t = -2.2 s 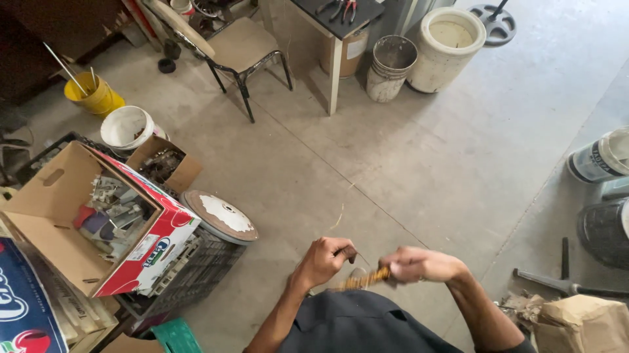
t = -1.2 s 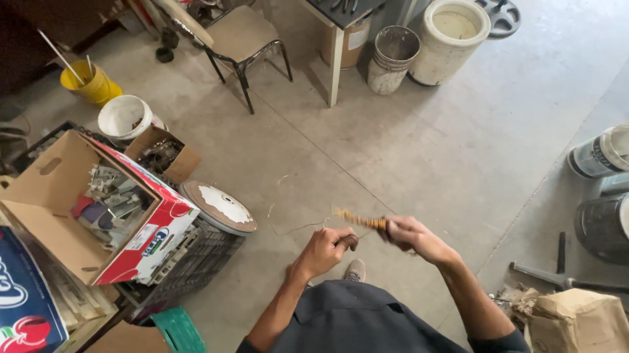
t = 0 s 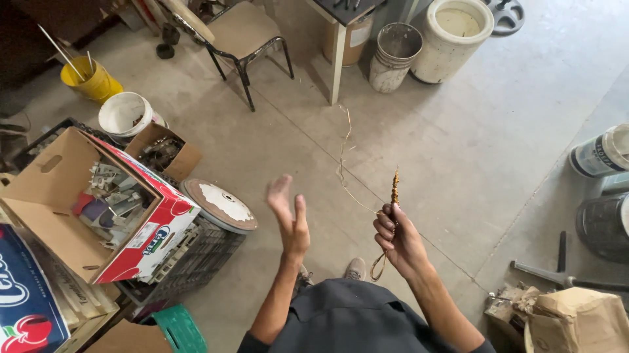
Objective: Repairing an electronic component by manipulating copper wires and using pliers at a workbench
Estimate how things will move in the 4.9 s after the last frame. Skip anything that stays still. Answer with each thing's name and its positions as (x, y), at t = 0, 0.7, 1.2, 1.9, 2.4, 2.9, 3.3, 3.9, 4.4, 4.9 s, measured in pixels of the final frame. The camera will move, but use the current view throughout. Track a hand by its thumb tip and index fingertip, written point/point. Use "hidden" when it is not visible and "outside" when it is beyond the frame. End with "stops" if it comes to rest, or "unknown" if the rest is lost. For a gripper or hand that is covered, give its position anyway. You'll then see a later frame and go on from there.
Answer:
wound copper wire bundle: (395, 194) (468, 190) (497, 195) (390, 202) (365, 269) (369, 228) (385, 204) (366, 249) (370, 214) (367, 284)
left hand: (303, 196)/(276, 180) (290, 210)/(286, 229) (257, 213)/(240, 217) (351, 229)/(349, 244) (351, 237)/(351, 247) (353, 239)/(349, 252) (362, 246)/(363, 251) (361, 238)/(354, 246) (359, 244)/(354, 254) (363, 241)/(358, 246)
right hand: (394, 205)/(388, 212) (471, 182)/(458, 205) (511, 191)/(486, 203) (399, 213)/(388, 208) (377, 248)/(377, 261) (378, 236)/(382, 251) (394, 215)/(392, 233) (370, 244)/(377, 252) (377, 223)/(380, 240) (373, 260)/(391, 273)

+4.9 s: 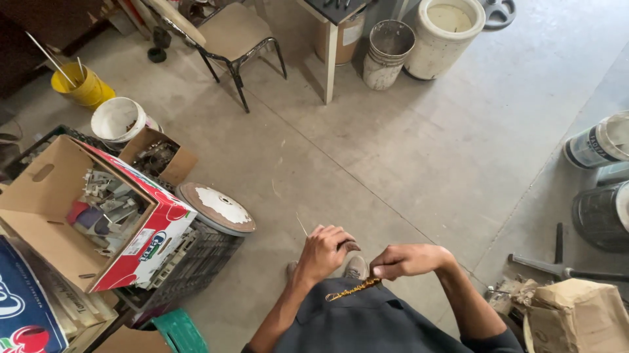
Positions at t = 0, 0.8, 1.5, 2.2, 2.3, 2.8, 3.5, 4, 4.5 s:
wound copper wire bundle: (364, 285) (366, 249) (363, 287) (372, 231) (358, 282) (362, 222) (367, 253) (371, 250) (386, 223)
left hand: (359, 242)/(354, 247) (355, 237)/(350, 249) (358, 243)/(350, 248) (348, 239)/(346, 252) (348, 235)/(347, 243) (362, 248)/(360, 251) (361, 245)/(350, 244) (368, 240)/(362, 241) (382, 234)/(371, 233)
right hand: (370, 261)/(387, 273) (372, 243)/(380, 253) (370, 265)/(390, 277) (379, 229)/(387, 250) (369, 261)/(384, 275) (374, 232)/(379, 245) (376, 249)/(378, 259) (376, 246)/(387, 258) (393, 221)/(400, 234)

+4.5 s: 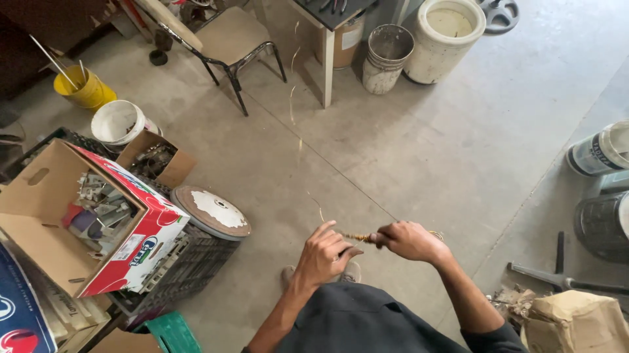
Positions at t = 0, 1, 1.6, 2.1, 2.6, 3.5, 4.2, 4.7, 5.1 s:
wound copper wire bundle: (366, 238) (348, 161) (296, 174) (298, 147) (306, 108) outside outside outside outside
left hand: (361, 250)/(350, 249) (342, 192)/(331, 199) (293, 159)/(294, 161) (299, 141)/(284, 142) (312, 98)/(297, 101) (325, 38)/(321, 46) outside/(276, 2) outside outside
right hand: (373, 236)/(380, 249) (362, 172)/(366, 187) (312, 163)/(332, 173) (310, 157)/(326, 163) (322, 108)/(333, 114) (337, 23)/(345, 39) outside/(309, 4) outside outside

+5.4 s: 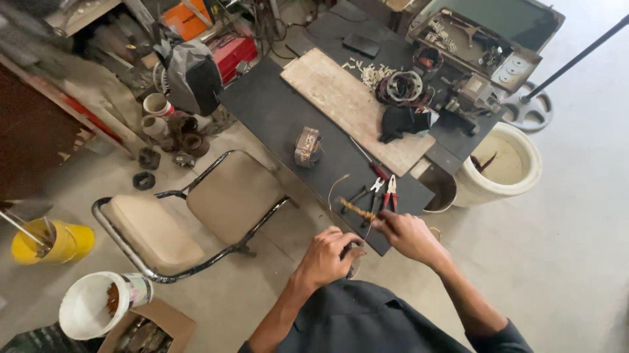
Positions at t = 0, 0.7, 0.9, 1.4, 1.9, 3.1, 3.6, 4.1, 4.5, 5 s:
wound copper wire bundle: (366, 215) (376, 211) (374, 167) (351, 160) (362, 161) (363, 138) stops
black work glove: (402, 121) (402, 121) (402, 121) (402, 121) (402, 121) (407, 116) (348, 131) (340, 132) (342, 137) (340, 156)
left hand: (362, 249)/(356, 251) (377, 191)/(369, 191) (367, 177)/(363, 181) (345, 161)/(335, 156) (351, 148)/(350, 140) (325, 104)/(328, 92) (340, 128)/(342, 122) (333, 133)/(334, 115) (338, 134)/(347, 128) (335, 163)/(341, 158)
right hand: (377, 231)/(383, 234) (388, 206)/(401, 214) (383, 174)/(386, 179) (362, 168)/(371, 183) (367, 176)/(376, 191) (398, 117)/(406, 116) (371, 139)/(368, 129) (413, 138)/(381, 122) (341, 155)/(346, 163) (343, 154)/(347, 153)

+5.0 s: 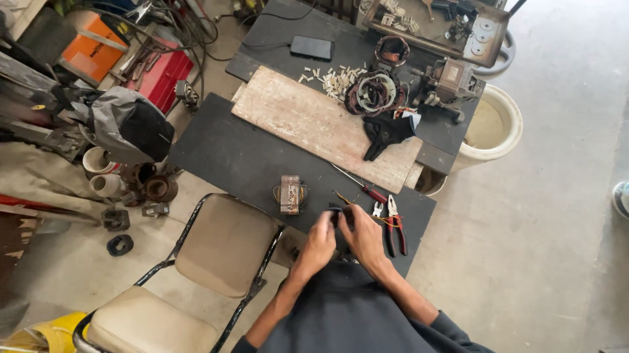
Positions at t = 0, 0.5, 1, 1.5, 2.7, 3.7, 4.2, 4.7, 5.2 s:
wound copper wire bundle: (350, 203) (350, 203) (350, 203) (350, 203) (350, 203) (381, 211) (368, 230) (363, 188) (359, 186)
black work glove: (336, 216) (319, 199) (330, 198) (314, 202) hidden hidden hidden hidden hidden
left hand: (333, 224)/(336, 214) (323, 209)/(327, 196) (321, 203)/(325, 202) (317, 173)/(324, 172) (302, 196)/(312, 177) (325, 209)/(328, 194) (336, 218)/(342, 209) (344, 216)/(352, 215) (338, 213)/(338, 213)
right hand: (339, 216)/(343, 212) (325, 237)/(332, 235) (321, 241)/(329, 239) (313, 240)/(320, 237) (337, 245)/(343, 238) (394, 224)/(387, 229) (367, 234)/(374, 232) (371, 204)/(370, 206) (361, 192)/(361, 196)

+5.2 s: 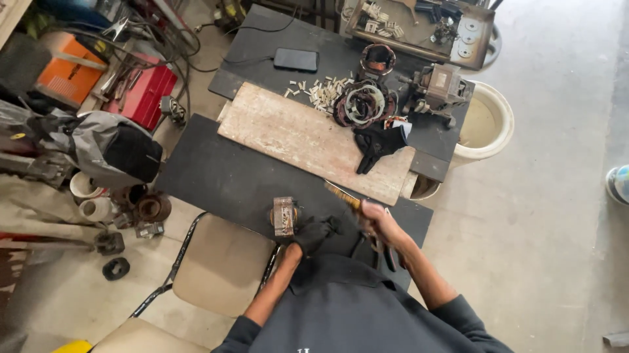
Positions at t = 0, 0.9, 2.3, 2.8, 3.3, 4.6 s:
wound copper wire bundle: (353, 202) (353, 218) (364, 191) stops
left hand: (333, 229)/(333, 228) (280, 203)/(279, 205) (276, 242)/(278, 231) (276, 235)/(283, 233) (264, 203)/(268, 202) (271, 219)/(269, 215)
right hand: (356, 209)/(356, 212) (345, 225)/(352, 218) (304, 221)/(308, 215) (305, 216)/(308, 209) (300, 218)/(299, 212) (303, 214)/(305, 209)

